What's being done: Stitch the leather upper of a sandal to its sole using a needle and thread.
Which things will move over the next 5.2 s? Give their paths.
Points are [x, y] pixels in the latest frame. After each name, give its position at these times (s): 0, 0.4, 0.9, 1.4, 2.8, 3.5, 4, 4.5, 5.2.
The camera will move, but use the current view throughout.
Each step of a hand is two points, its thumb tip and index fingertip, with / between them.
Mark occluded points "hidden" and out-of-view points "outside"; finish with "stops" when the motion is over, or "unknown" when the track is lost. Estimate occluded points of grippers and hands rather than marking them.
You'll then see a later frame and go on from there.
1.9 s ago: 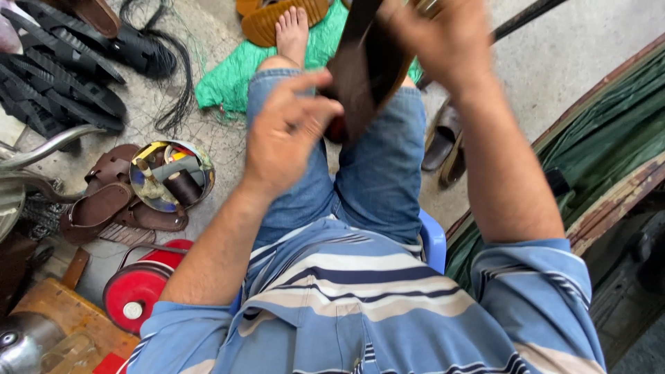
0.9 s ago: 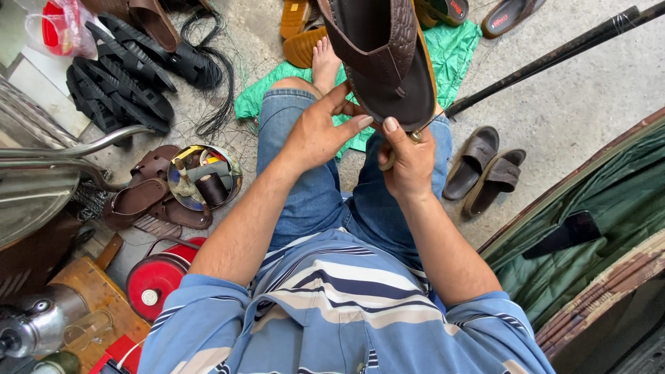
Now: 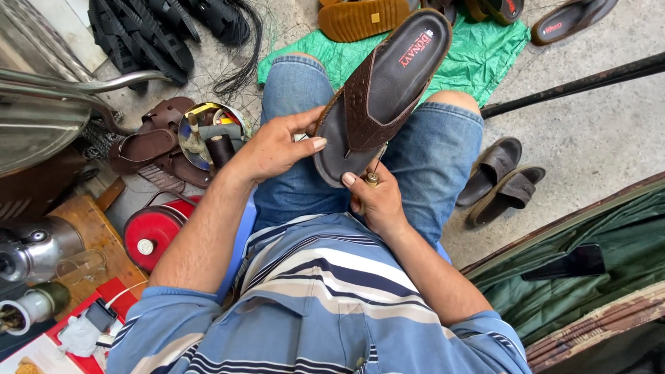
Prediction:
brown leather thong sandal with tan sole: [382, 96] [392, 64] [363, 65] [429, 92] [414, 150] [411, 142] [415, 143] [425, 157] [422, 156]
brass-handled stitching awl: [371, 179] [455, 146] [449, 133] [521, 129] [451, 161] [445, 157] [445, 156] [460, 162] [493, 174]
left hand: [328, 142]/[332, 102] [375, 136]/[364, 114] [374, 136]/[362, 116] [387, 156]/[392, 149] [421, 167]/[420, 160] [427, 167]/[427, 160] [427, 165]/[427, 158] [443, 161]/[450, 153] [425, 145]/[453, 134]
right hand: [345, 178]/[351, 171] [425, 130]/[439, 110] [430, 116]/[431, 101] [490, 109]/[522, 74] [461, 168]/[439, 150] [454, 166]/[437, 152] [445, 160]/[441, 152] [460, 167]/[448, 156] [466, 174]/[467, 154]

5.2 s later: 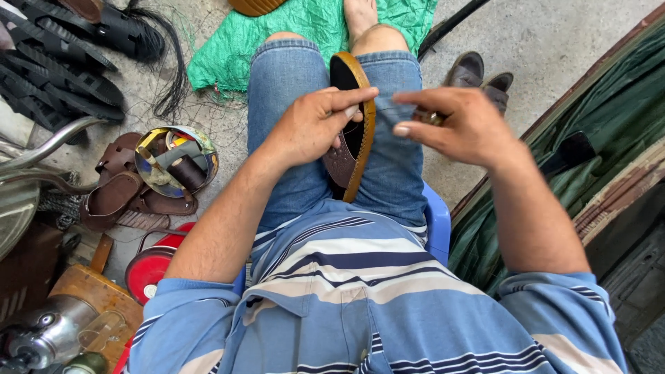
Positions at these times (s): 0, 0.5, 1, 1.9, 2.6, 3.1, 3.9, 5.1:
brown leather thong sandal with tan sole: [351, 125] [350, 126] [352, 128] [352, 127] [341, 135] [349, 125] [350, 135] [360, 132]
brass-handled stitching awl: [428, 117] [381, 127] [394, 118] [416, 101] [393, 120] [390, 120] [387, 121] [416, 101]
thin dark sewing thread: [382, 110] [345, 123] [358, 120] [367, 115] [345, 125] [271, 115] [352, 133] [383, 107]
left hand: [350, 112]/[374, 90] [337, 134]/[340, 84] [343, 126]/[343, 122] [353, 127]/[362, 109] [230, 97]/[225, 78] [367, 132]/[367, 129] [336, 148]/[337, 144] [359, 132]/[376, 83]
right hand: [401, 128]/[397, 105] [366, 127]/[358, 121] [471, 69]/[491, 51] [378, 114]/[382, 109] [400, 125]/[374, 113] [398, 123]/[377, 113] [394, 123]/[381, 120] [393, 110]/[394, 105]

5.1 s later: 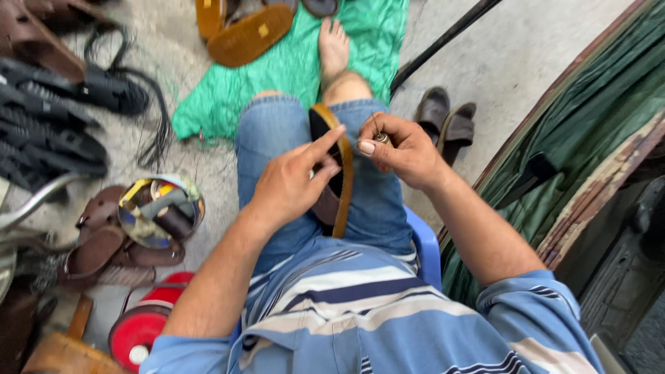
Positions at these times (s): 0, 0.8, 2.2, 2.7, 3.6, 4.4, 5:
brown leather thong sandal with tan sole: [332, 169] [335, 176] [317, 172] [317, 172] [318, 164] [326, 174] [324, 173]
brass-handled stitching awl: [380, 138] [526, 72] [377, 144] [357, 148] [356, 152] [361, 152] [387, 142]
thin dark sewing thread: [351, 145] [344, 164] [335, 158] [266, 159] [234, 166] [322, 158] [338, 148]
left hand: [332, 169]/[342, 126] [319, 156]/[321, 146] [344, 172]/[338, 140] [235, 154]/[236, 142] [339, 166]/[338, 162] [323, 152]/[324, 135] [324, 152]/[341, 133]
right hand: [361, 148]/[362, 143] [561, 4]/[560, 39] [349, 153]/[351, 148] [358, 153]/[330, 147] [360, 151]/[346, 150] [356, 156]/[349, 149] [365, 153]/[359, 133]

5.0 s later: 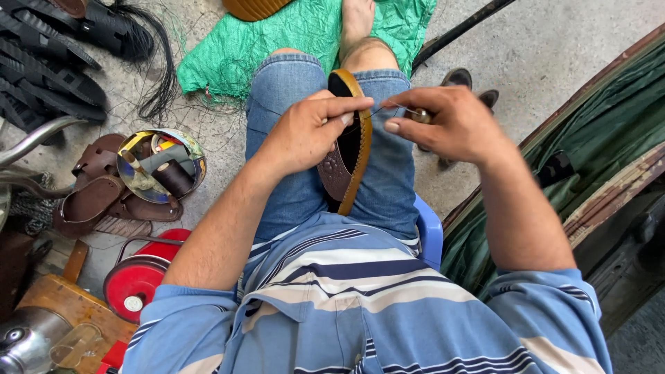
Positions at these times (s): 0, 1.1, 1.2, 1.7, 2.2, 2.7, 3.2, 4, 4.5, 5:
brown leather thong sandal with tan sole: [346, 141] [371, 143] [371, 138] [378, 142] [354, 147] [363, 81] [349, 96] [340, 102] stops
brass-handled stitching awl: [418, 114] outside [454, 82] [429, 102] [419, 117] [413, 121] [417, 135] [385, 115] [381, 111] [384, 109]
thin dark sewing thread: [374, 112] [438, 89] [428, 96] [414, 119] [379, 126] [251, 140] [251, 140] [242, 107] [243, 104] [247, 112]
left hand: [347, 118]/[368, 99] [362, 127]/[366, 117] [361, 127]/[366, 118] [352, 118]/[364, 127] [359, 130]/[361, 112] [368, 127]/[363, 79] [369, 139]/[368, 108] [349, 127]/[335, 83] [354, 123]/[349, 116] [363, 124]/[362, 119]
right hand: [392, 124]/[387, 101] outside [441, 76]/[439, 42] [398, 109]/[396, 98] [385, 116]/[380, 109] [379, 111]/[382, 106] [386, 137]/[389, 132] [388, 118]/[363, 111] [390, 113]/[361, 105] [384, 115]/[374, 109]

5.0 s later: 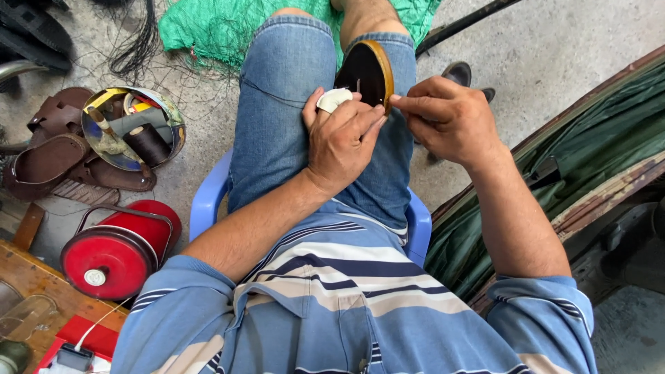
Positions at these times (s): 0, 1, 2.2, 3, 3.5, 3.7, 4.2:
brown leather thong sandal with tan sole: [366, 88] [391, 96] [375, 100] [368, 101] [370, 107] [372, 102] [376, 103]
brass-handled stitching awl: [407, 107] [420, 116] [429, 110] [399, 120] [447, 113] [464, 111] [434, 114]
thin dark sewing thread: [272, 93] [313, 99] [389, 108] [369, 118] [384, 116] [390, 115] [405, 113]
left hand: [385, 119]/[384, 114] [385, 122]/[400, 87] [352, 135]/[369, 95] [348, 123]/[347, 76] [347, 127]/[355, 107] [351, 139]/[358, 129] [378, 131]/[388, 99]
right hand: [406, 113]/[397, 105] [412, 124]/[404, 109] [410, 119]/[403, 117] [378, 115]/[372, 100] unknown

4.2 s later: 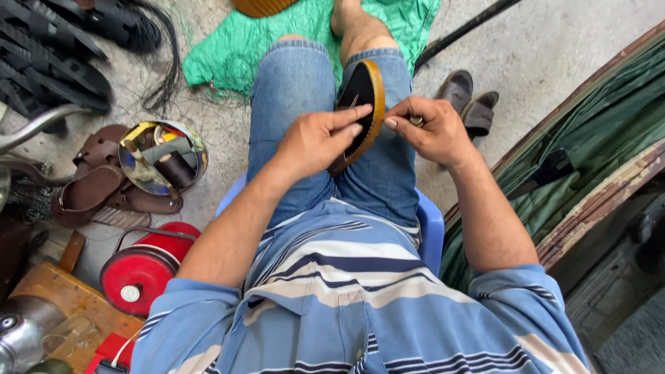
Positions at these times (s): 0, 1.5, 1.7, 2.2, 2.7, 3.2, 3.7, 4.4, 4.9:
brass-handled stitching awl: [416, 119] [394, 123] [396, 117] [397, 122] [404, 123] [436, 121] [423, 112] stops
thin dark sewing thread: [378, 118] [276, 96] [277, 100] [273, 98] [377, 118] [402, 116] [369, 116] [446, 99] [387, 120]
left hand: [363, 139]/[370, 110] [370, 131]/[366, 128] [378, 127]/[376, 124] [367, 130]/[369, 126] [369, 121]/[379, 109] [368, 116]/[393, 99] [353, 144]/[367, 92] [350, 125]/[359, 115] [346, 152]/[364, 159]
right hand: [385, 122]/[386, 120] [399, 123]/[375, 117] [402, 118]/[387, 114] [398, 124]/[389, 118] [398, 128]/[390, 116] [436, 131]/[424, 98] [401, 113]/[396, 116] [654, 32]/[643, 42] [390, 116]/[391, 111]

